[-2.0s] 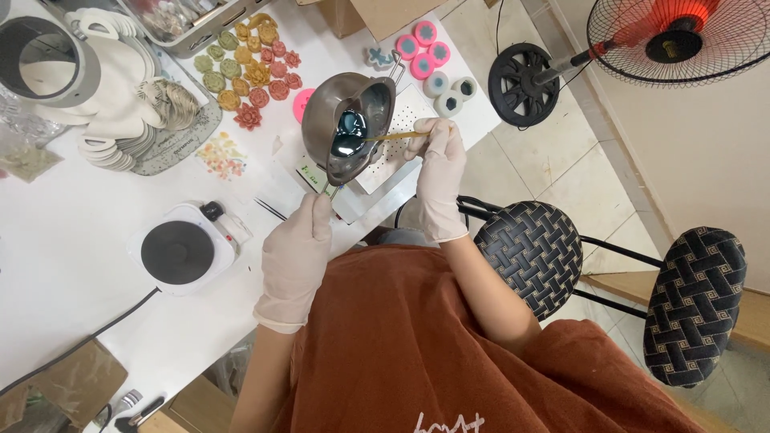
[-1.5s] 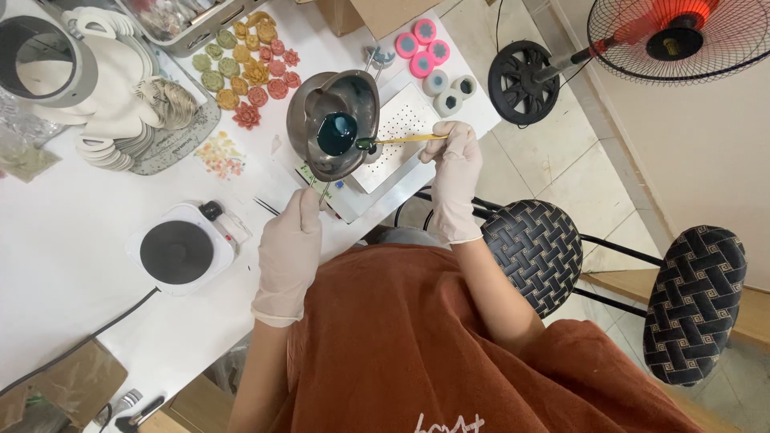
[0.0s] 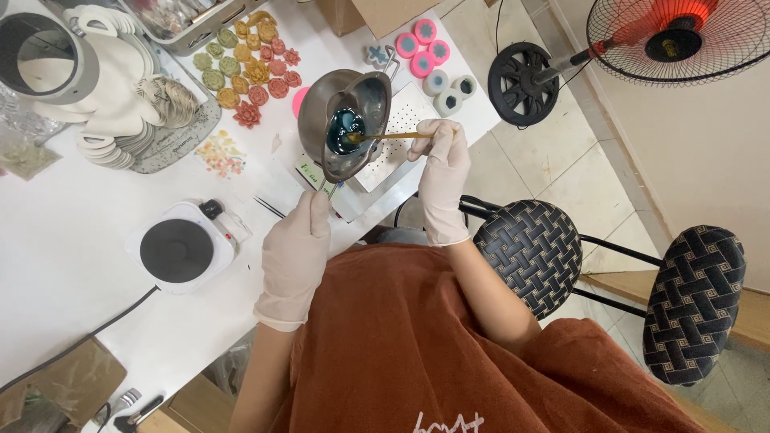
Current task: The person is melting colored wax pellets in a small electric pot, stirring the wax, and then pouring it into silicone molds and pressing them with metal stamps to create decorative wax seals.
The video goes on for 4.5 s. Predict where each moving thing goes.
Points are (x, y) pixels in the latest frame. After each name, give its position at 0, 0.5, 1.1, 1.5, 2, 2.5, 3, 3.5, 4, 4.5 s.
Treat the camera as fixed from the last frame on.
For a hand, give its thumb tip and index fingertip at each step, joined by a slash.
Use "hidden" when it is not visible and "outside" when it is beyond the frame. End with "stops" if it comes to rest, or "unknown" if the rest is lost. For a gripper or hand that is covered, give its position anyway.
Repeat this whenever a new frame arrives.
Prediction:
steel melting pot with wire handle: (344, 124) (344, 126) (319, 124) (314, 125) (304, 131) (245, 179) (167, 241) (170, 243) (164, 254) (164, 254)
small gold spoon: (385, 136) (387, 142) (409, 144) (410, 144) (396, 134) (268, 196) (186, 243) stops
left hand: (324, 197)/(321, 205) (323, 195)/(327, 205) (299, 193)/(312, 201) (296, 195)/(310, 204) (289, 201)/(310, 213) (253, 239)/(287, 246) (200, 285)/(235, 281) (202, 285)/(239, 276) (140, 382)/(138, 374) (157, 331)/(135, 316)
right hand: (447, 125)/(425, 131) (444, 128)/(422, 134) (469, 134)/(446, 138) (461, 142)/(448, 147) (447, 130)/(435, 135) (307, 190)/(298, 195) (263, 250)/(249, 231) (300, 215)/(300, 209) (288, 140)/(283, 134) (284, 148)/(280, 139)

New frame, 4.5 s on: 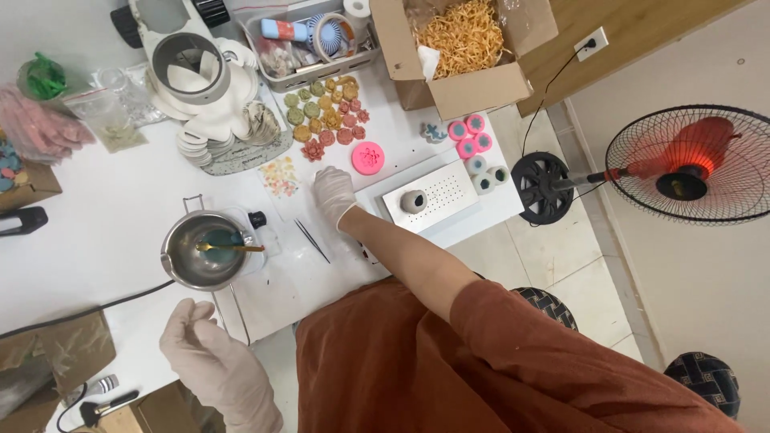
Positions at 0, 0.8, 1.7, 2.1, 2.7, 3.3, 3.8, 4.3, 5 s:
left hand: (203, 327)/(186, 308) (400, 233)/(393, 206) (418, 220)/(414, 197) stops
right hand: (327, 185)/(326, 177) (443, 196)/(445, 191) (433, 203)/(428, 194) (432, 205)/(427, 197) (432, 206)/(428, 199) (437, 206)/(430, 199) (432, 205)/(425, 197) (432, 210)/(429, 206) (428, 211)/(423, 207)

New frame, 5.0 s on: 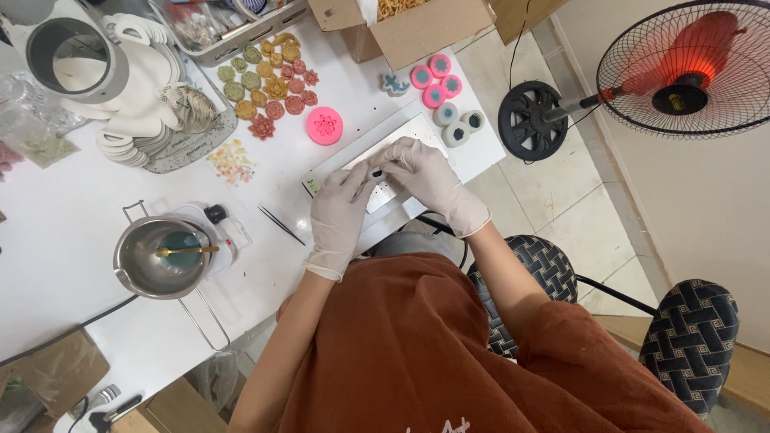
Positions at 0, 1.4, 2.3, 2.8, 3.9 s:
round grey silicone mold: (377, 173) (376, 169) (379, 163) (375, 156) (416, 143)
left hand: (373, 184)/(365, 162) (373, 185)/(365, 160) (367, 191)/(359, 163) (352, 192)/(335, 161) (360, 221)/(351, 190)
right hand: (382, 168)/(378, 165) (403, 184)/(387, 175) (422, 141)/(424, 135) (367, 179)/(373, 125) (406, 159)/(411, 132)

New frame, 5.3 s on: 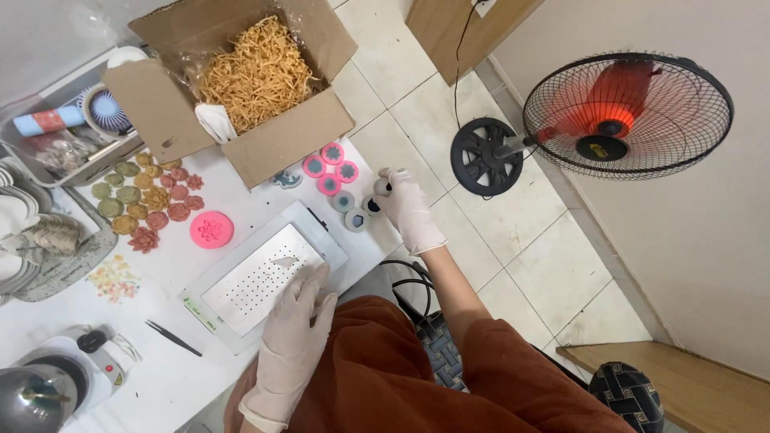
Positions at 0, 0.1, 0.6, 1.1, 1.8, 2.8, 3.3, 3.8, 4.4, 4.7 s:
round grey silicone mold: (384, 186) (376, 187) (364, 199) stops
right hand: (375, 199)/(381, 173) (370, 199)/(374, 173) (359, 204)/(363, 188) (361, 209)/(366, 184) (374, 190)/(366, 185) (362, 207)/(360, 186) (365, 211)/(362, 184) (375, 201)/(367, 187) (361, 207)/(363, 186) (375, 204)/(372, 181)

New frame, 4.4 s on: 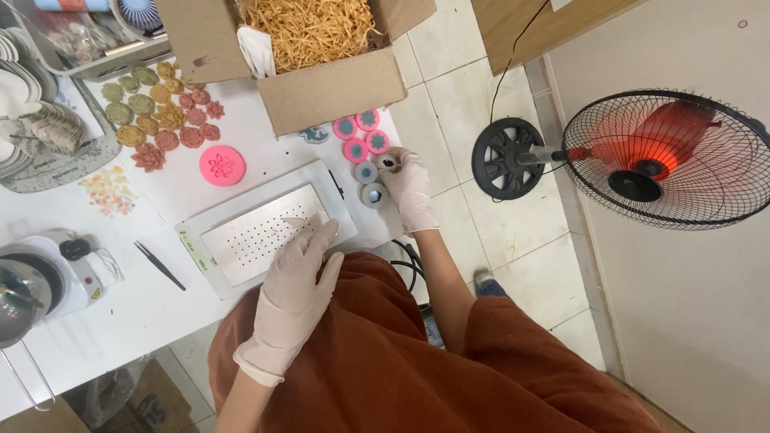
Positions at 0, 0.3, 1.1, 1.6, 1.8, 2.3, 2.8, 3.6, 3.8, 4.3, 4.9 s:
grey mold with blue anchor shape: (314, 135) (314, 135) (314, 135) (314, 135) (314, 135) (314, 135) (314, 135) (307, 127) (316, 126) (400, 226) (395, 211)
left hand: (338, 257)/(330, 223) (337, 258)/(329, 223) (339, 258)/(331, 223) (336, 259)/(330, 223) (336, 259)/(328, 222) (335, 261)/(327, 226) (333, 267)/(327, 231) (249, 299)/(236, 266) (241, 301)/(230, 266) (284, 307)/(290, 271) (288, 318)/(297, 284)
right hand: (381, 172)/(390, 151) (397, 174)/(399, 149) (380, 171)/(388, 149) (389, 178)/(405, 142) (402, 170)/(402, 147) (401, 172)/(392, 154) (401, 169)/(395, 153) (315, 140)/(311, 117) (319, 137)/(326, 116) (390, 229)/(406, 208) (388, 215)/(402, 194)

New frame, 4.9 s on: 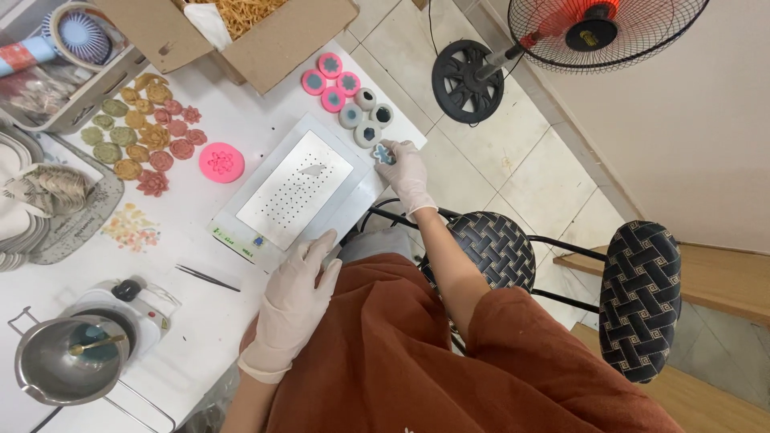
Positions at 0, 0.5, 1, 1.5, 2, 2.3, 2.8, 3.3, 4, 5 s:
grey mold with blue anchor shape: (384, 154) (370, 164) stops
large pink flower silicone mold: (221, 162) (221, 162) (214, 175) (192, 152) (293, 182) (266, 189) stops
left hand: (336, 265)/(330, 233) (317, 261)/(308, 233) (244, 299)/(223, 278) outside (125, 389)/(180, 356) (127, 402)/(157, 371) outside outside outside outside
right hand: (378, 167)/(382, 143) (389, 159)/(396, 137) (217, 207)/(222, 154) (202, 180)/(207, 131) (311, 218)/(279, 152) (185, 246)/(142, 209) (163, 294)/(140, 285) (161, 315)/(147, 295) (196, 379)/(199, 356) (79, 345)/(75, 332)

